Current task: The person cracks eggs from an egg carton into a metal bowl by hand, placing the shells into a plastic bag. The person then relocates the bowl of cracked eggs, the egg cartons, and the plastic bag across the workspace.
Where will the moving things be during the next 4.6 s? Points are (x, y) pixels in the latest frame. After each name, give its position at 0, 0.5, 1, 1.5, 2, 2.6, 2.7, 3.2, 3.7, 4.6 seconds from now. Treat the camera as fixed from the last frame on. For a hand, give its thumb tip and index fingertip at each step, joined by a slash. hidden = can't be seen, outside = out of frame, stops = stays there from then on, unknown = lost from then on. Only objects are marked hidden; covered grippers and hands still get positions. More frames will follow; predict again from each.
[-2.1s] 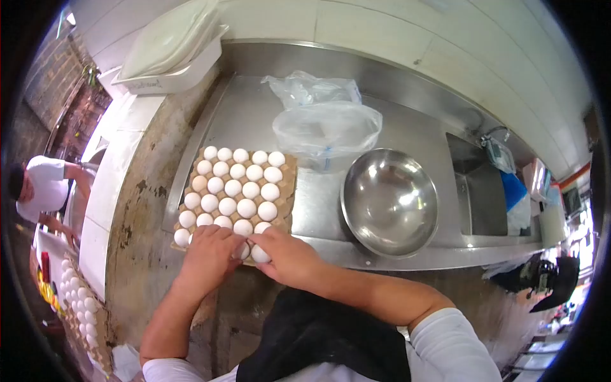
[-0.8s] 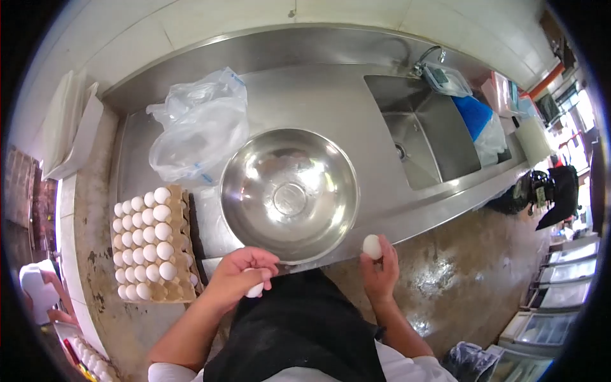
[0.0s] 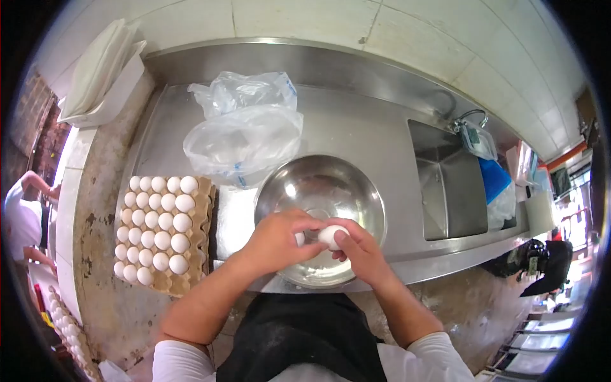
white egg: (332, 237) (334, 226) (344, 214) (241, 152) stops
white egg: (299, 238) (271, 227) (243, 215) (217, 203) (364, 283) (376, 283) (374, 274) (337, 247) (324, 236) (337, 224)
left hand: (321, 247)/(323, 223) (311, 214)/(315, 201) (225, 184)/(227, 182) (204, 164)/(216, 163) (279, 274)/(287, 247) (288, 265)/(294, 247) (308, 277)/(312, 251) (337, 261)/(342, 232) (323, 241)/(328, 217) (318, 229)/(321, 195)
right hand: (339, 230)/(327, 223) (335, 221)/(329, 210) (349, 207)/(341, 202) (261, 211)/(267, 174) (347, 297)/(359, 280) (375, 290)/(392, 276) (387, 281)/(398, 263) (362, 236)/(338, 233) (342, 221)/(324, 221) (339, 217)/(335, 202)

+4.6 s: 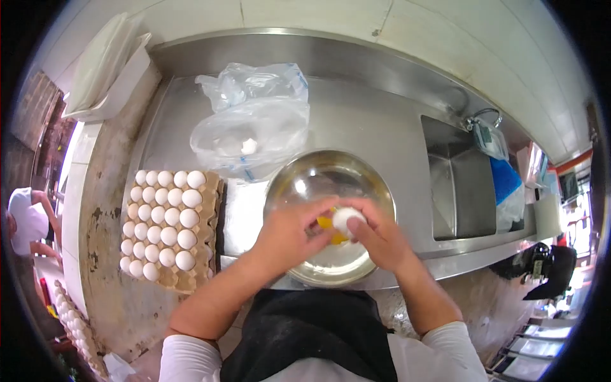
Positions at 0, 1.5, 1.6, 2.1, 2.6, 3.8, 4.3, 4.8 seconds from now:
white egg: (347, 222) (278, 150) stops
white egg: (185, 260) (180, 261) (209, 265) (376, 290) (375, 273) (344, 231) (357, 220) (271, 147)
white egg: (167, 257) (164, 252) (157, 251) (252, 278) (290, 268) hidden (326, 224) (249, 273)
left hand: (328, 230)/(333, 195) (158, 260)/(151, 246) (154, 265)/(144, 242) (264, 262)/(270, 263) (318, 279)/(322, 251) (337, 236)/(346, 217) (354, 229)/(363, 200) (260, 260)/(262, 241)
right hand: (350, 219)/(346, 203) (178, 272)/(171, 248) (198, 276)/(204, 251) (371, 298)/(387, 285) (388, 282)/(393, 262) (358, 226)/(354, 219) (374, 210)/(357, 205) (278, 138)/(279, 136)

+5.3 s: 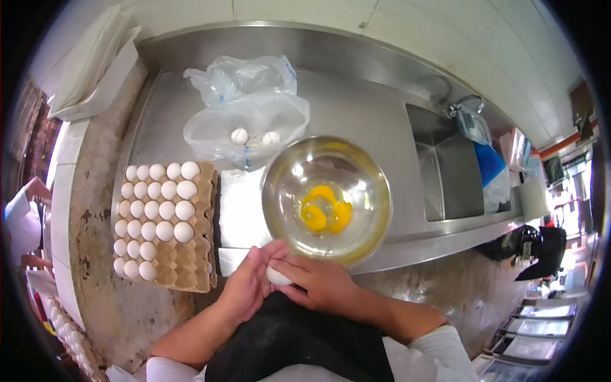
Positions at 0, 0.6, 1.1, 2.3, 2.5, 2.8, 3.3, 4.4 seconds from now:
white egg: (279, 274) (382, 274) (368, 257) (340, 220) (338, 219) (337, 218) (336, 216) (282, 145)
left hand: (248, 241)/(283, 239) (306, 274)/(315, 266) (345, 277)/(349, 247) (349, 221)/(360, 199) (346, 221)/(358, 199) (343, 221)/(355, 199) (339, 217)/(353, 197) (279, 152)/(281, 127)
right hand: (284, 289)/(274, 262) (378, 281)/(394, 268) (396, 256)/(377, 246) (366, 202)/(347, 207) (363, 202)/(345, 208) (359, 204)/(343, 210) (361, 199)/(346, 205) (304, 131)/(294, 136)

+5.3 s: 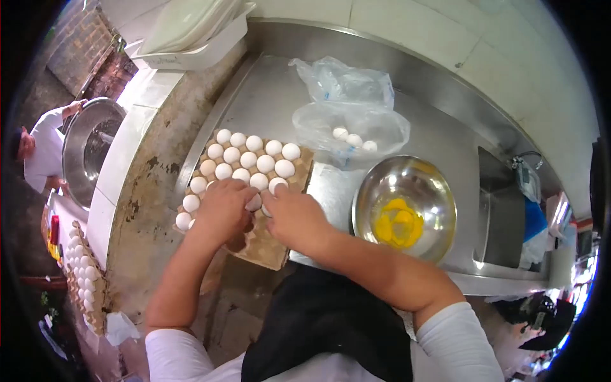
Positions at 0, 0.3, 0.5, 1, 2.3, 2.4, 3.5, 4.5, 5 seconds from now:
white egg: (269, 207) (290, 211) (305, 214) (430, 293) (420, 239) (419, 238) (390, 228) (372, 130) (372, 130)
white egg: (253, 202) (254, 201) (248, 193) (356, 251) (422, 234) (422, 233) (390, 229) (412, 273) (427, 291)
left hand: (247, 210)/(254, 190) (246, 211)/(252, 191) (251, 205)/(242, 177) (371, 232)/(371, 229) (437, 242)/(448, 225) (438, 239)/(447, 222) (407, 230)/(413, 208) (388, 238)/(398, 239) (400, 252)/(402, 253)
right hand: (268, 219)/(269, 199) (271, 210)/(271, 198) (307, 217)/(308, 199) (431, 295)/(441, 286) (453, 231)/(435, 227) (452, 229)/(434, 226) (419, 210)/(402, 215) (405, 283)/(420, 262) (422, 294)/(439, 287)

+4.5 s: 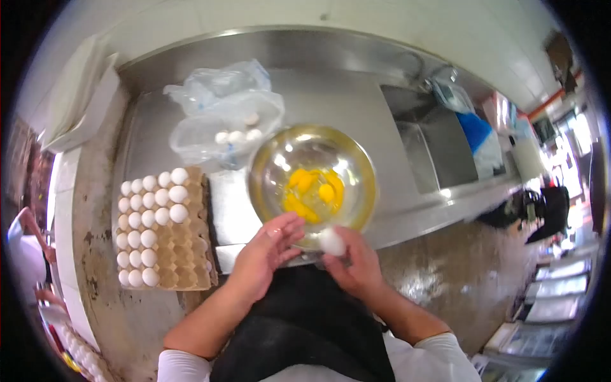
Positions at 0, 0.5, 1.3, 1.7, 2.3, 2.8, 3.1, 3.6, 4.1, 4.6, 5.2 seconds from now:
white egg: (331, 243) (369, 247) (339, 215) (331, 208) (326, 188) (329, 177) (284, 156) (267, 129) stops
white egg: (179, 213) (179, 213) (179, 213) (179, 213) (179, 213) (179, 213) (179, 213) (179, 213) (176, 213) (382, 235) (375, 248)
white egg: (162, 216) (162, 216) (162, 216) (162, 216) (162, 216) (162, 216) (162, 216) (162, 216) (169, 215) (230, 238) (269, 256)
left hand: (270, 220)/(295, 216) (293, 229)/(307, 227) (346, 217)/(348, 192) (341, 205)/(339, 182) (329, 182)/(335, 161) (329, 176)/(324, 133) (276, 198)/(251, 159) (155, 230)/(146, 210) (159, 226)/(155, 209) (213, 244)/(221, 218) (291, 242)/(303, 227)
right hand: (327, 256)/(333, 228) (373, 253)/(386, 239) (361, 197)/(341, 198) (355, 186)/(337, 189) (349, 161)/(336, 169) (339, 152)/(327, 151) (271, 144)/(268, 144) (187, 210)/(180, 189) (176, 221)/(171, 204) (383, 236)/(378, 223) (372, 253)/(387, 237)

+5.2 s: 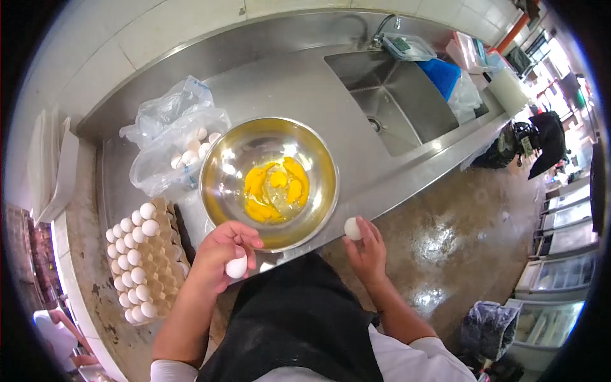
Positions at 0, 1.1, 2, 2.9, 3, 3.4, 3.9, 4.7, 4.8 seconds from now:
white egg: (354, 228) (298, 193) (293, 183) (194, 143) stops
white egg: (236, 265) (271, 201) (255, 197) (218, 248) (233, 244) (360, 224) (358, 218) (290, 194) (288, 193)
left hand: (240, 251)/(249, 232) (288, 192)/(283, 169) (270, 185)/(262, 162) (166, 236)/(195, 218) (178, 227)/(211, 211) (228, 226)/(249, 212) (259, 233)/(265, 215) (281, 198)/(276, 174) (280, 195)/(275, 171)
right hand: (348, 236)/(360, 216) (295, 167)/(284, 176) (272, 166)/(271, 161) (208, 263)/(189, 243) (224, 258)/(207, 237) (351, 233)/(361, 214) (355, 224)/(365, 208) (292, 172)/(278, 181) (290, 171)/(278, 178)

